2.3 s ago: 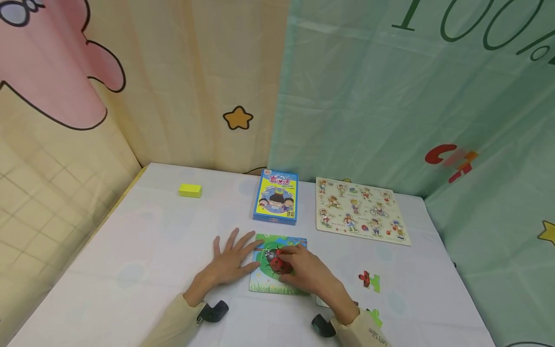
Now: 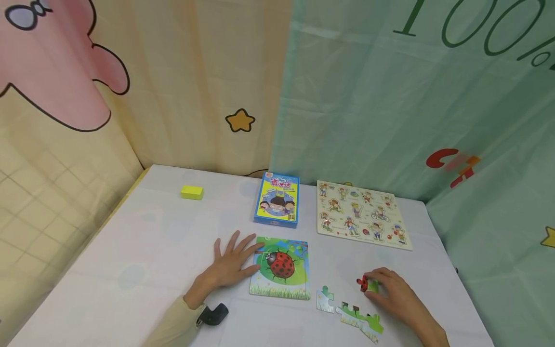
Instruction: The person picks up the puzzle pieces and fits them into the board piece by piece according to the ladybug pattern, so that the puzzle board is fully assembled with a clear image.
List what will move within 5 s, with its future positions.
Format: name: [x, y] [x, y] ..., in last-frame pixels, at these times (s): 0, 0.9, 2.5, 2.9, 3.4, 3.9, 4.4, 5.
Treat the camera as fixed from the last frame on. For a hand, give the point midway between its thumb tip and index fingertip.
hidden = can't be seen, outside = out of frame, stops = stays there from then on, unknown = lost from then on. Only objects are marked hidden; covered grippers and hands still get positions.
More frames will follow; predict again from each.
red and green puzzle piece: [369, 284] [335, 274] [297, 265] stops
right hand: [364, 289] [330, 279] [292, 271] stops

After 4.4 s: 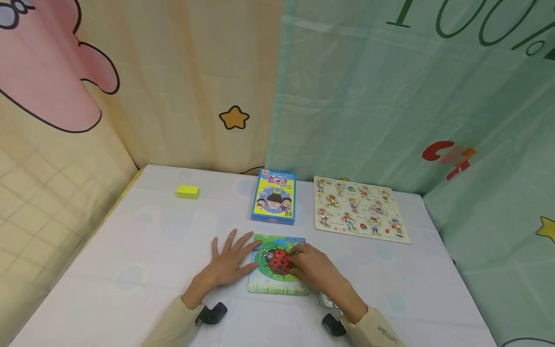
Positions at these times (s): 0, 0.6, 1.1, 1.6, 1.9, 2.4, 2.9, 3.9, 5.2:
pale blue grass corner puzzle piece: [323, 302] [323, 302] [323, 302] [325, 295] [326, 295] [299, 277] [269, 275] [266, 273] [263, 273]
right hand: [287, 268] [288, 269] [309, 278] [322, 299] [323, 299] [297, 280] [266, 278] [267, 277] [336, 308]

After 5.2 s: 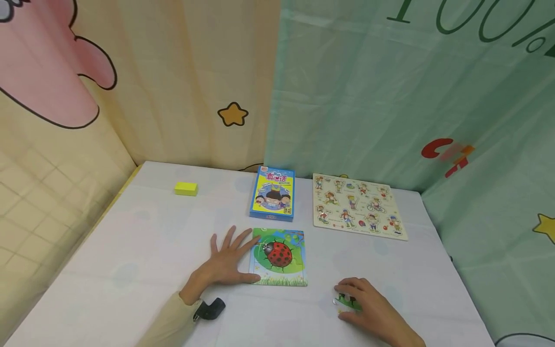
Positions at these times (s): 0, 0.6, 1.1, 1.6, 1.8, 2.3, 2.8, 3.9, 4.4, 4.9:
green puzzle piece with ladybug legs: [347, 302] [343, 296] [311, 275] [282, 270] stops
right hand: [334, 304] [331, 298] [302, 279] [274, 275] [271, 277] [268, 278] [270, 277] [350, 313] [363, 319] [354, 310]

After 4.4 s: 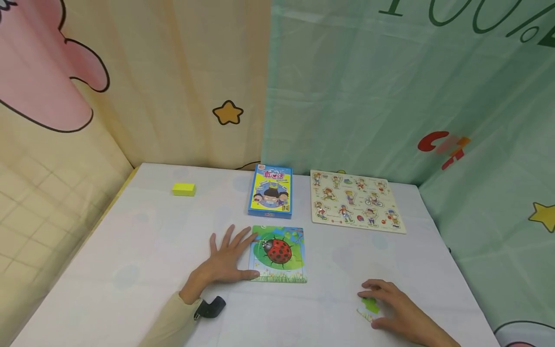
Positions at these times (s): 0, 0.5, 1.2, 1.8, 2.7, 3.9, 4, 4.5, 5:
light green corner puzzle piece: [369, 308] [361, 300] [310, 268] [294, 270] stops
right hand: [363, 314] [354, 305] [307, 273] [292, 273] stops

